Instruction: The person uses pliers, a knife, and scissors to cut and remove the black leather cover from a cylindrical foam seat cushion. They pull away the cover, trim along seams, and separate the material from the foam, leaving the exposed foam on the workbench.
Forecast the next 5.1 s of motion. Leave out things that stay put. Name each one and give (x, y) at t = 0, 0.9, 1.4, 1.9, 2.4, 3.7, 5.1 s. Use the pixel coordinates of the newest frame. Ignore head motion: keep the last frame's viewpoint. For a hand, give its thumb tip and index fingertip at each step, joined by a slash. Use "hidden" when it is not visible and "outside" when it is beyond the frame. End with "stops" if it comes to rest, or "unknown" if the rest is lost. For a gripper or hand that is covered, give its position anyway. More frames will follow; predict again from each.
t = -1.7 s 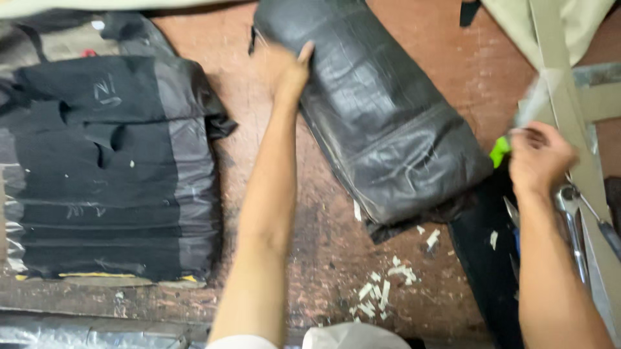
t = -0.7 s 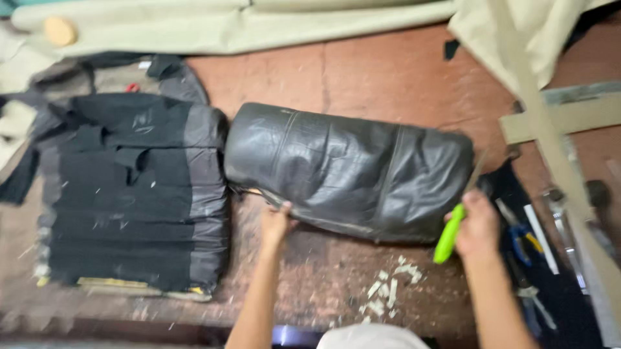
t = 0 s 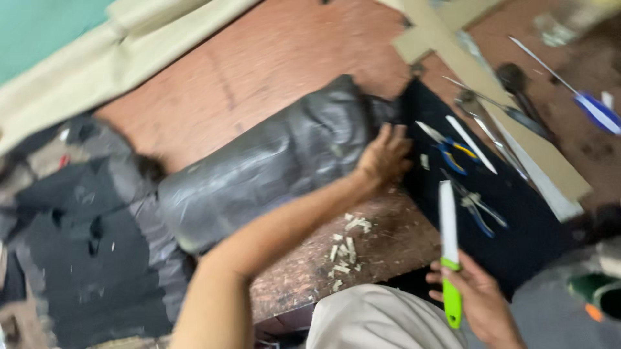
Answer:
foam seat cushion with black leather cover: (272, 163) (268, 162) (260, 167) stops
green-handled knife: (450, 257) (404, 228) (405, 225) (399, 224) (388, 238) (406, 241) (402, 237)
left hand: (396, 174)/(405, 159) (325, 203)/(342, 186) (329, 205)/(345, 188) (329, 205)/(345, 188) (327, 204)/(342, 188) (333, 201)/(346, 190) (330, 206)/(345, 189)
right hand: (447, 274)/(447, 250) (412, 255)/(417, 230) (407, 246)/(417, 230) (400, 243)/(407, 227) (396, 247)/(378, 248) (409, 261)/(417, 243) (404, 265)/(413, 244)

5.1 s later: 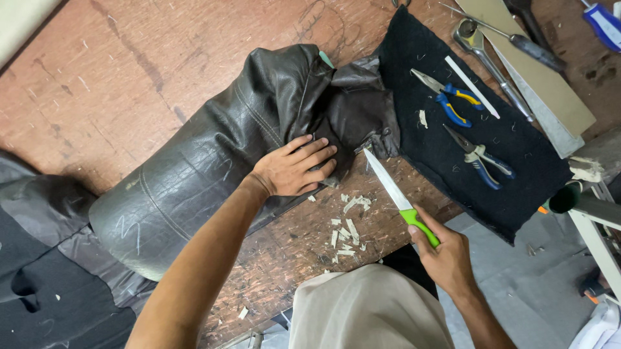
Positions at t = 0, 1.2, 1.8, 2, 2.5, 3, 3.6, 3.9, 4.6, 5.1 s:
green-handled knife: (403, 202) (384, 199) (385, 202) (394, 201) (397, 197) (391, 200) (390, 202) (393, 200) (384, 198) (395, 214)
right hand: (411, 232)/(416, 207) (397, 222)/(394, 206) (399, 214)/(385, 208) (400, 220)/(401, 202) (404, 218)/(407, 200) (399, 222)/(403, 205) (397, 221)/(404, 206) (401, 220)/(409, 205) (395, 221)/(394, 207) (399, 234)/(403, 216)

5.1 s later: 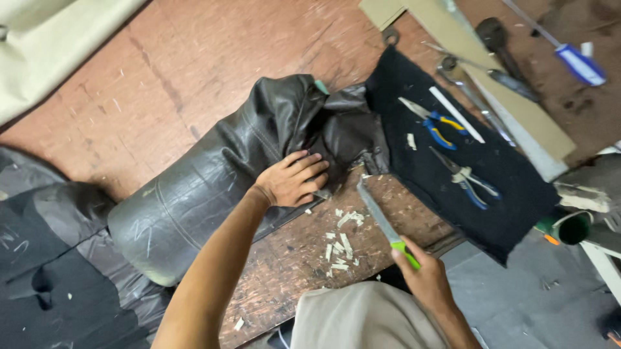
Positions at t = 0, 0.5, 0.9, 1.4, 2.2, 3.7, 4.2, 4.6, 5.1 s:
foam seat cushion with black leather cover: (225, 176) (227, 183) (231, 178) (236, 172) (237, 172) (236, 181) (235, 182) (233, 180) (212, 177)
green-handled knife: (389, 231) (366, 211) stops
pliers with dark blue and grey handles: (464, 176) (464, 176) (460, 169) (400, 189) (382, 184) (389, 197) (387, 197) (382, 198) (371, 177)
left hand: (313, 196)/(325, 176) (353, 186)/(342, 167) (350, 164)/(316, 152) (327, 162)/(296, 159) (334, 160)/(302, 159) (337, 160)/(319, 123) (336, 160)/(320, 125) (334, 159)/(319, 122) (280, 116)/(279, 84)
right hand: (394, 251)/(398, 234) (431, 216)/(438, 196) (460, 192)/(472, 167) (410, 210)/(403, 205) (385, 199)/(383, 196) (389, 215)/(379, 193) (386, 213)/(376, 193) (379, 210)/(371, 199) (356, 169)/(358, 157)

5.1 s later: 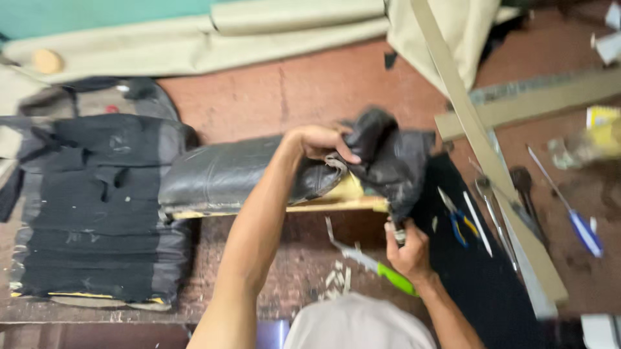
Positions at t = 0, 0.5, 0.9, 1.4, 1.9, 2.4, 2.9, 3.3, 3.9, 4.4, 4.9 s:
foam seat cushion with black leather cover: (286, 174) (294, 181) (294, 184) (293, 185) (294, 183) (290, 176) (298, 186) (302, 184) (295, 188) (296, 188) (305, 191)
pliers with dark blue and grey handles: (399, 231) (417, 263) (408, 249) (407, 243) (402, 242) (414, 231) (471, 290) (454, 260) (459, 265) stops
left hand: (356, 160)/(362, 142) (375, 193)/(380, 171) (374, 202)/(380, 180) (374, 206)/(372, 178) (375, 197)/(376, 174) (371, 170)/(372, 152) (396, 215)/(397, 196) (409, 200)/(412, 189) (309, 143)/(310, 134) (323, 145)/(326, 145) (378, 160)/(370, 156)
right hand: (387, 224)/(393, 216) (409, 280)/(405, 263) (401, 264)/(397, 250) (407, 260)/(404, 249) (390, 241)/(396, 237) (402, 232)/(405, 226) (457, 295)/(467, 282) (442, 275)/(455, 250) (392, 193)/(407, 174) (376, 189)/(388, 176) (389, 191)/(401, 175)

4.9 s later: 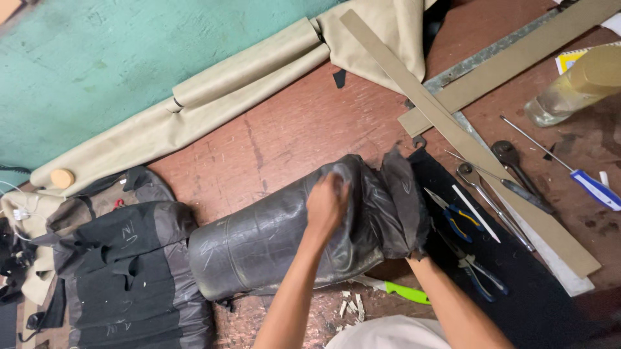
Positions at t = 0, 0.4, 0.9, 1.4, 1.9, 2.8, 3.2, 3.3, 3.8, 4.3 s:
foam seat cushion with black leather cover: (296, 230) (294, 234) (291, 230) (289, 230) (298, 216) (241, 227) stops
red-handled scissors: (118, 203) (118, 203) (118, 203) (118, 203) (118, 203) (118, 203) (118, 203) (118, 203) (93, 208) (59, 216)
left hand: (350, 182)/(343, 180) (359, 156)/(352, 154) (226, 178)/(226, 169) (207, 145)/(214, 129) (249, 143)/(249, 140) (94, 341)/(91, 342) (95, 272)/(90, 270) (107, 241)/(104, 238) (158, 193)/(147, 194) (56, 217)/(54, 222)
right hand: (375, 206)/(383, 186) (372, 209)/(379, 186) (372, 204)/(379, 188) (395, 211)/(400, 201) (448, 282)/(448, 272) (232, 305)/(226, 301) (222, 301)/(219, 297) (222, 300)/(219, 297) (224, 316)/(225, 315) (172, 322)/(176, 317)

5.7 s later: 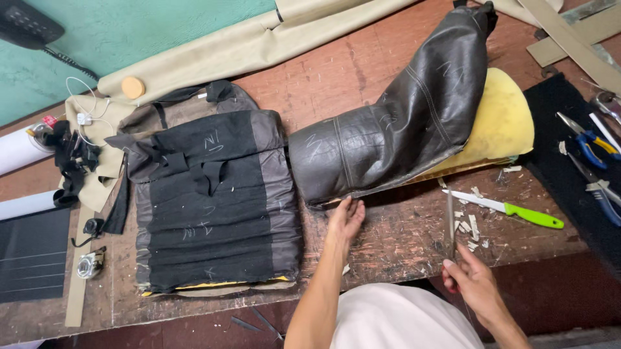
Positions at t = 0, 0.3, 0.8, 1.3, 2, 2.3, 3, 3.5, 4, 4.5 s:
foam seat cushion with black leather cover: (412, 131) (414, 126) (411, 121) (405, 123) (397, 120) (398, 121) (391, 122) stops
red-handled scissors: (450, 238) (432, 242) (412, 243) (408, 241) (405, 236) (408, 239) (412, 239) stops
left hand: (351, 192)/(355, 194) (352, 190)/(355, 190) (364, 189)/(367, 190) (377, 196)/(379, 198) (377, 195)/(378, 198) (380, 197)/(380, 201) (385, 200)/(384, 204) (386, 201)/(386, 206) stops
right hand: (446, 265)/(451, 241) (445, 270)/(440, 240) (410, 277)/(417, 247) (411, 266)/(409, 245) (407, 259)/(407, 237) (409, 263)/(409, 238) (415, 264)/(415, 242) (416, 267)/(415, 244) (397, 265)/(402, 247) (399, 261)/(405, 247)

